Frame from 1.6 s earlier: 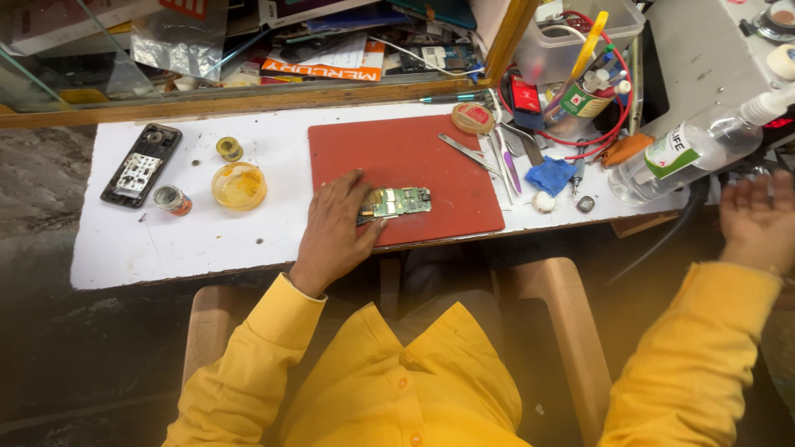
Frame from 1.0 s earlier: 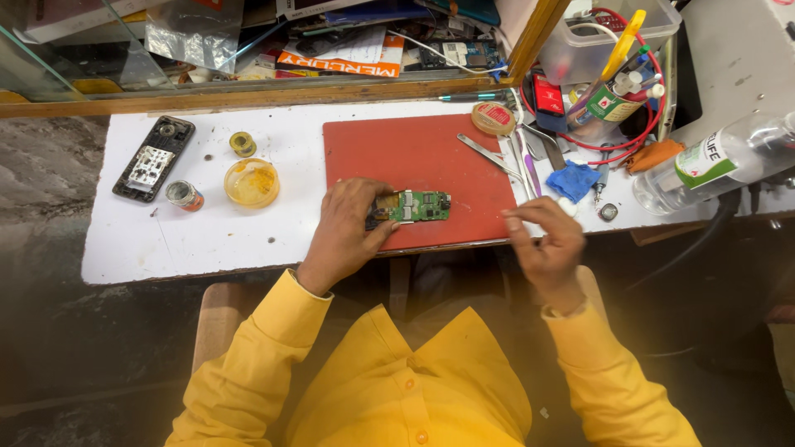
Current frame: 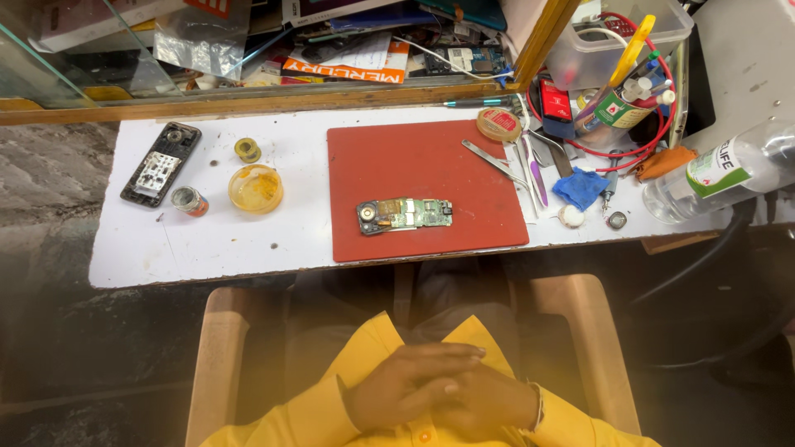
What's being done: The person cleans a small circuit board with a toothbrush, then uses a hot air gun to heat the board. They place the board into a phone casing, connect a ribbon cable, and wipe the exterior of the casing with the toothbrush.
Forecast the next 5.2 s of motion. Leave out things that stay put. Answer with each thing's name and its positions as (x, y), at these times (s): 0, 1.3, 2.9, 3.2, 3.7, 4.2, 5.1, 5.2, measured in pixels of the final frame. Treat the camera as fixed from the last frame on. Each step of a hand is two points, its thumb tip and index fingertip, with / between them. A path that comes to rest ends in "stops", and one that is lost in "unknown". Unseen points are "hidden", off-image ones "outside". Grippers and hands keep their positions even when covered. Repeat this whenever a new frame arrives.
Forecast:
green phone circuit board with screen: (405, 215) (398, 213) (414, 215) (408, 221) (465, 194) (481, 188) (482, 178) (478, 179)
black phone casing: (161, 164) (170, 151) (310, 227) (335, 220) (369, 220) (388, 213) (393, 205) (393, 205)
white phone keypad: (155, 174) (165, 161) (306, 256) (350, 242) (386, 235) (403, 225) (291, 239) (291, 239)
left hand: (453, 387)/(472, 364) (193, 171)/(143, 158) (336, 252)/(321, 236) (335, 216)/(343, 214) (368, 212)/(382, 209) (396, 219)/(381, 230) (389, 233)/(377, 224) (432, 232)/(418, 217)
right hand: (443, 413)/(418, 407) (403, 231)/(395, 190) outside (412, 236)/(411, 194) (457, 208)/(455, 181) (475, 200)/(473, 174) (495, 178)/(482, 153) (491, 183)/(479, 156)

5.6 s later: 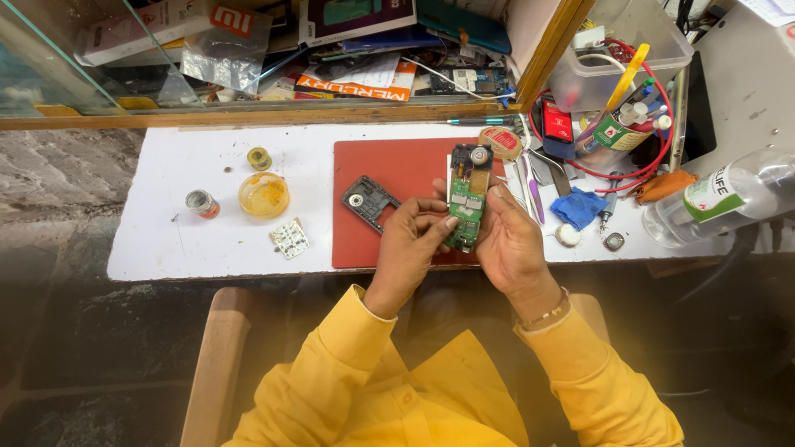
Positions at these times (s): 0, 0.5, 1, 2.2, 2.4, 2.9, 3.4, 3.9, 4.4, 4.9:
green phone circuit board with screen: (467, 196) (483, 198) (504, 192) (453, 228) (440, 214) (434, 206) (477, 196) (489, 192) (469, 202) (435, 212)
black phone casing: (374, 205) (392, 225) (388, 227) (401, 205) (401, 205) (401, 205) (403, 231) (410, 225) (419, 213) (408, 202)
left hand: (454, 218)/(447, 208) (390, 223)/(392, 190) (385, 240)/(381, 204) (428, 213)/(438, 217) (420, 208)/(422, 205) (424, 203)/(421, 198) (420, 210)/(403, 191) (430, 206)/(407, 188) (398, 168)/(409, 161) (373, 182)/(424, 158)
right hand: (495, 190)/(467, 171) (507, 184)/(475, 173) (508, 192)/(499, 180) (453, 249)/(452, 238) (444, 243)/(446, 220) (462, 222)/(461, 196) (497, 199)/(465, 190) (511, 194)/(485, 180) (467, 213)/(466, 196) (427, 226)/(438, 201)

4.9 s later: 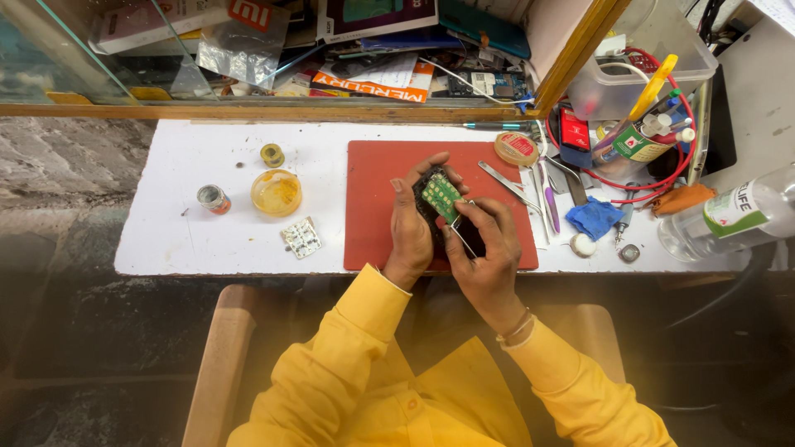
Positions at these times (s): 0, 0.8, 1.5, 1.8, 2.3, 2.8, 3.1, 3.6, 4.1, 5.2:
green phone circuit board with screen: (453, 212) (448, 218) (431, 205) (430, 202) (424, 193) (457, 202) (468, 205) (466, 209) (444, 231) (441, 223)
black phone casing: (435, 204) (433, 213) (426, 207) (430, 204) (430, 195) (466, 205) (475, 209) (470, 211) (442, 233) (430, 223)
left hand: (393, 180)/(444, 157) (442, 195)/(445, 162) (413, 173)/(420, 150) (426, 178)/(420, 159) (401, 182)/(387, 172) (423, 213)/(420, 202) (439, 232)/(435, 211) (438, 234)/(432, 209) (412, 251)/(412, 190) (406, 246)/(402, 187)
right hand: (446, 227)/(460, 202) (446, 238)/(452, 209) (433, 243)/(454, 184) (436, 236)/(453, 185) (443, 231)/(484, 168) (487, 202)/(500, 166) (465, 229)/(505, 154) (474, 243)/(481, 158) (470, 244)/(430, 210) (444, 233)/(447, 178)

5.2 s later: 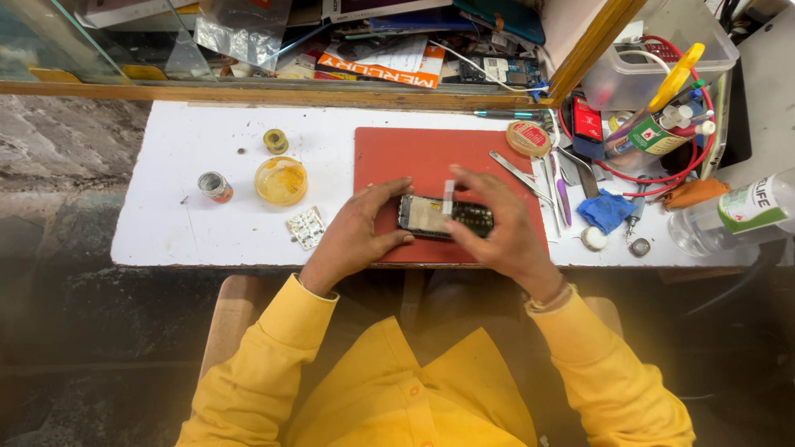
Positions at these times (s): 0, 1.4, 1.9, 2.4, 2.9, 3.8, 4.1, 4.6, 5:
green phone circuit board with screen: (447, 216) (465, 175) (463, 176) (465, 175) (463, 177) (463, 181) stops
black phone casing: (445, 217) (468, 145) (465, 146) (469, 144) (469, 143) (468, 142) (470, 140) stops
left hand: (410, 239)/(408, 179) (471, 153)/(477, 120) (471, 152)/(477, 121) (469, 154)/(470, 114) (462, 148)/(467, 112) (461, 139)/(469, 116) (455, 137)/(471, 117) (455, 140)/(466, 127) (467, 150)/(467, 134)
right hand: (450, 226)/(456, 170) (482, 152)/(487, 133) (483, 149)/(486, 132) (486, 156)/(493, 139) (489, 180)/(488, 168) (485, 153)/(480, 132) (475, 148)/(478, 132) (462, 148)/(474, 142) (471, 151)/(481, 136)

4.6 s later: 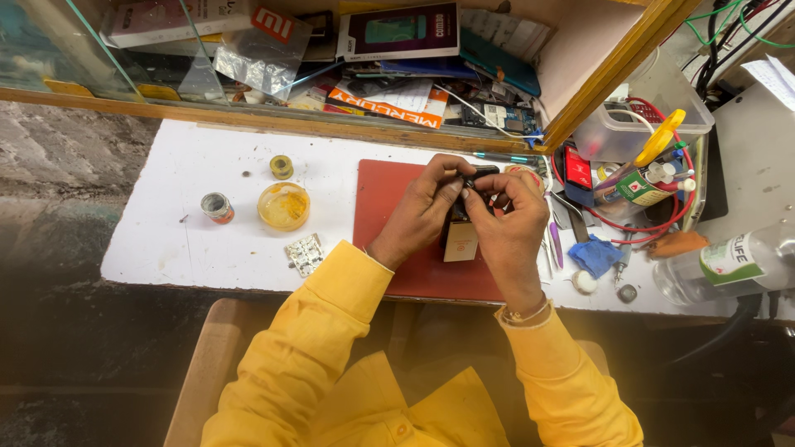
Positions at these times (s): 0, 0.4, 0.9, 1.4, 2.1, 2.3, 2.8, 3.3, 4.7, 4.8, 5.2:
left hand: (460, 182)/(471, 171) (471, 193)/(471, 179) (466, 184)/(465, 181) (468, 191)/(467, 181) (472, 198)/(465, 186) (470, 197)/(463, 187) (468, 196)/(463, 186) (466, 198)/(462, 187) (465, 199)/(470, 193) (466, 199)/(469, 194) (463, 196)/(459, 183)
right hand: (466, 191)/(477, 186) (474, 194)/(485, 182) (472, 200)/(479, 183) (479, 200)/(488, 179) (476, 200)/(491, 176) (478, 200)/(494, 174) (481, 205)/(502, 176) (480, 203)/(500, 177) (477, 196)/(482, 177) (477, 197)/(482, 181) (474, 197)/(480, 185)

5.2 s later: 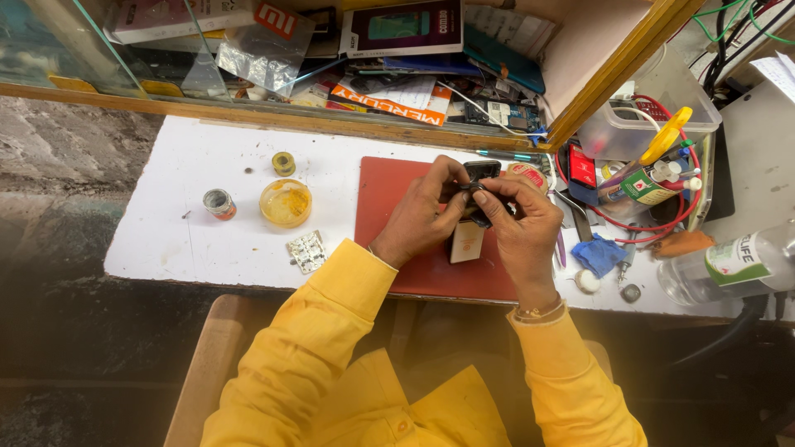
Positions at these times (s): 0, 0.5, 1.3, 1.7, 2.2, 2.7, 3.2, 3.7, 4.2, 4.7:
black phone casing: (479, 178) (477, 178) (472, 180) (471, 180) (463, 181) (471, 182) stops
left hand: (467, 194)/(462, 180) (468, 193)/(467, 143) (466, 190)/(474, 156) (467, 188)/(475, 159) (457, 176)/(462, 156) (463, 177)/(471, 155) (461, 185)/(476, 172) (469, 190)/(472, 176) (469, 188)/(470, 182) (472, 187)/(465, 173)
right hand: (478, 195)/(483, 183) (476, 183)/(479, 171) (474, 179)/(480, 174) (473, 176)/(499, 170) (474, 178)/(493, 163) (484, 197)/(489, 177) (481, 199)/(482, 189) (479, 196)/(489, 180) (482, 182)/(492, 165) (478, 186)/(481, 174)

